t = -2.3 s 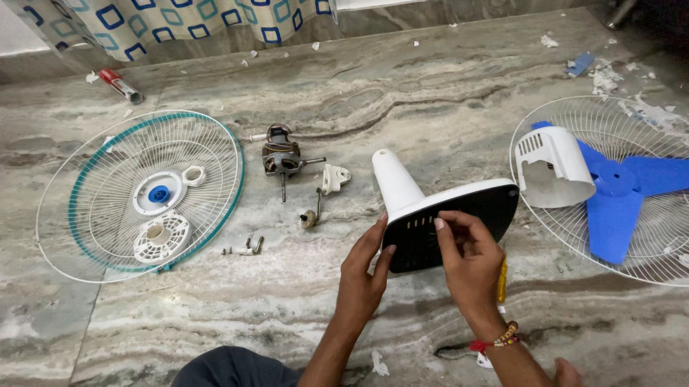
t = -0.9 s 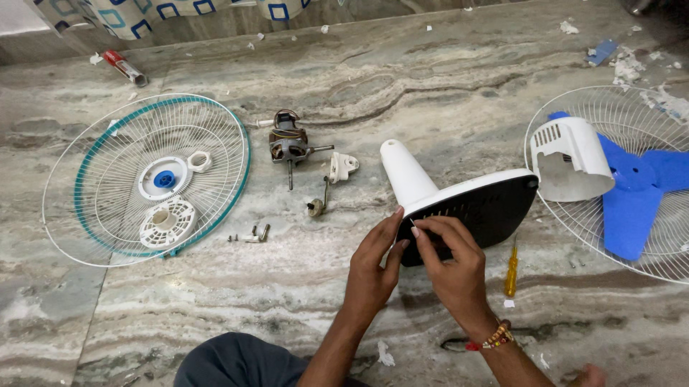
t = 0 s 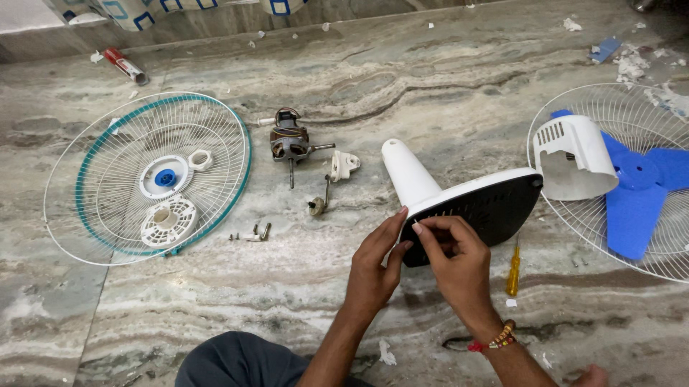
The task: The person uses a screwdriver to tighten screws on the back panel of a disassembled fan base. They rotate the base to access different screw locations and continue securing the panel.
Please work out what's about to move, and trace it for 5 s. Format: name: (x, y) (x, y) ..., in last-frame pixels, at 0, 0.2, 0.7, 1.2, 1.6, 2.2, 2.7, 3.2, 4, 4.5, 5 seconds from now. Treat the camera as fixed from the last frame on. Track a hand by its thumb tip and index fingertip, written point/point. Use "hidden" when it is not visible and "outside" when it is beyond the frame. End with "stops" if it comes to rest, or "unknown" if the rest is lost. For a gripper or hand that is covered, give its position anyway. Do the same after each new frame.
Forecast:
yellow screwdriver: (515, 268) (515, 268) (515, 268) (515, 268) (515, 268) (515, 268) (522, 267) (501, 231) (483, 232) stops
left hand: (406, 246)/(405, 208) (406, 245)/(405, 208) (407, 246)/(406, 209) (407, 245)/(405, 209) (408, 244)/(402, 208) (408, 248)/(398, 209) (405, 248)/(397, 210) (412, 236)/(413, 201) stops
right hand: (419, 231)/(421, 224) (419, 229)/(420, 224) (416, 231)/(417, 226) (422, 230)/(420, 225) (479, 208)/(479, 203) (527, 255)/(533, 243) (514, 261)/(528, 251) (498, 244)/(504, 228) (482, 246)/(485, 231) (480, 249)/(486, 231) (476, 249)/(483, 229)

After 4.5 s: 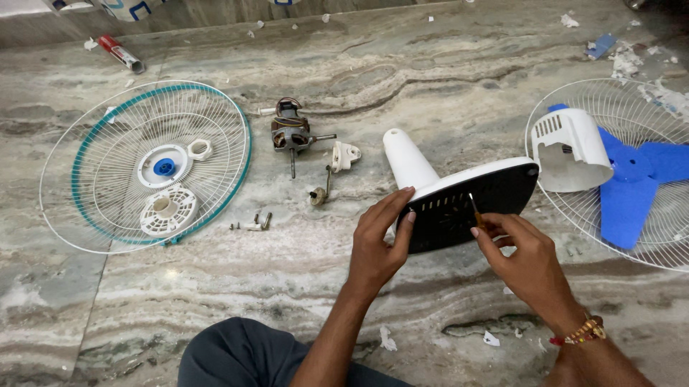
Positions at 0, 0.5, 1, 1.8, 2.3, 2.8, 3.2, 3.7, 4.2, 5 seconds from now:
yellow screwdriver: (479, 219) (476, 219) (475, 218) (453, 238) (455, 237) (454, 240) (448, 237) (440, 231) (444, 232) (453, 236)
left hand: (412, 216)/(412, 192) (413, 217)/(411, 191) (406, 219)/(396, 186) (409, 223)/(405, 193) stops
right hand: (477, 235)/(483, 218) (474, 235)/(480, 215) (473, 234)/(477, 213) (452, 250)/(457, 231) (455, 250)/(460, 231) (453, 253)/(457, 231) (450, 255)/(454, 232) (448, 249)/(448, 247) (455, 247)/(452, 244) (454, 250)/(457, 231)

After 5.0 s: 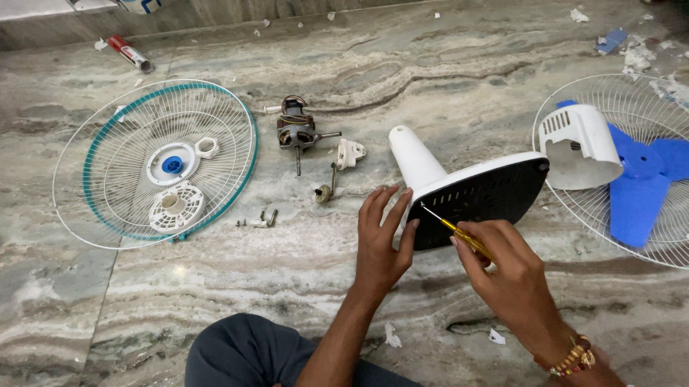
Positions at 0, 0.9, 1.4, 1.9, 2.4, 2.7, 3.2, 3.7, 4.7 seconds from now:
right hand: (460, 246)/(463, 227) (456, 249)/(459, 229) (451, 245)/(458, 236) (458, 240)/(455, 245) (460, 249)/(467, 232) stops

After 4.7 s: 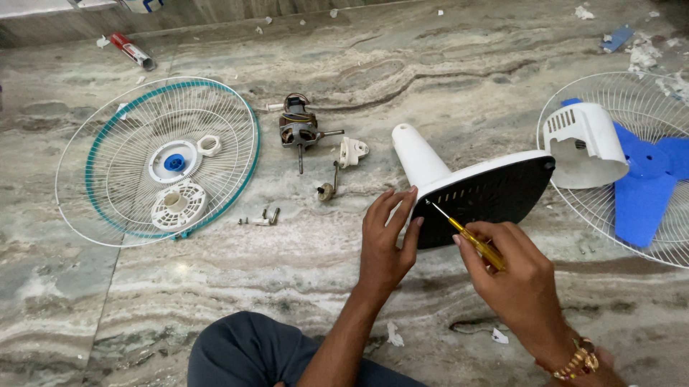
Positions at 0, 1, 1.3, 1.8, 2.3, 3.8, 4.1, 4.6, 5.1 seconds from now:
yellow screwdriver: (466, 233) (461, 233) (453, 228) (464, 229) (461, 234) (458, 224) (465, 231) (458, 232) (453, 227)
right hand: (460, 244)/(470, 229) (457, 244)/(465, 228) (456, 239)/(455, 235) (463, 239)/(466, 232) (458, 245)/(465, 230) (466, 234)/(464, 234) (461, 243)/(469, 226) (461, 245)/(464, 228) (460, 243)/(462, 225)

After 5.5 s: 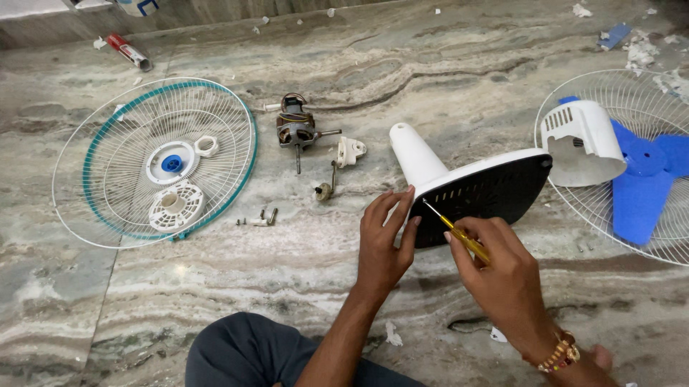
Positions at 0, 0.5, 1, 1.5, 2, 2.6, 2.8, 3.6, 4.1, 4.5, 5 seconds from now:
yellow screwdriver: (456, 232) (449, 223) (461, 223) (469, 214) (492, 213) (495, 211) (496, 210) (497, 213) (475, 222) (466, 226) (463, 223)
left hand: (416, 221)/(413, 189) (416, 221)/(414, 189) (416, 224)/(410, 189) (413, 232)/(407, 192) (415, 235)/(407, 195) (422, 228)/(397, 187) (419, 227)/(406, 192) (411, 217)/(398, 175) (412, 215)/(399, 174) (416, 220)/(408, 175) (415, 223)/(412, 177)
right hand: (453, 241)/(461, 224) (458, 233)/(457, 234) (475, 233)/(469, 235) (483, 223)/(475, 218) (491, 223)/(492, 207) (494, 219)/(495, 203) (494, 218)/(495, 203) (494, 222)/(497, 205) (473, 233)/(478, 212) (461, 238)/(468, 216) (461, 237)/(461, 213)

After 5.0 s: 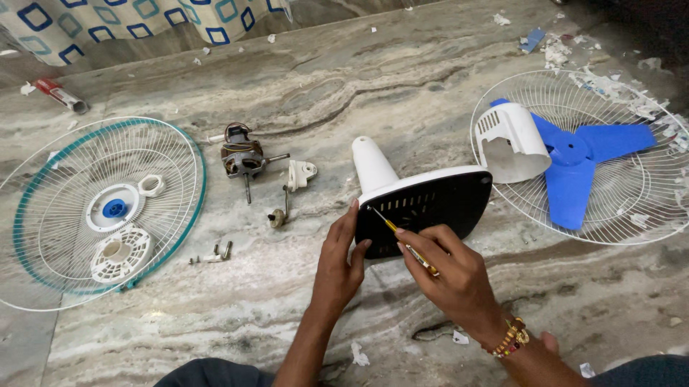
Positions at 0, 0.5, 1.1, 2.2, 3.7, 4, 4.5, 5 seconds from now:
yellow screwdriver: (405, 240) (402, 240) (394, 229) (410, 241) (413, 236) (419, 234) (406, 239) (405, 239)
right hand: (405, 253)/(401, 231) (405, 255)/(401, 234) (406, 253)/(403, 234) (406, 252)/(411, 236) (410, 240)/(412, 236) (413, 242)/(418, 229) (404, 250)/(409, 234) (403, 244)/(406, 245)

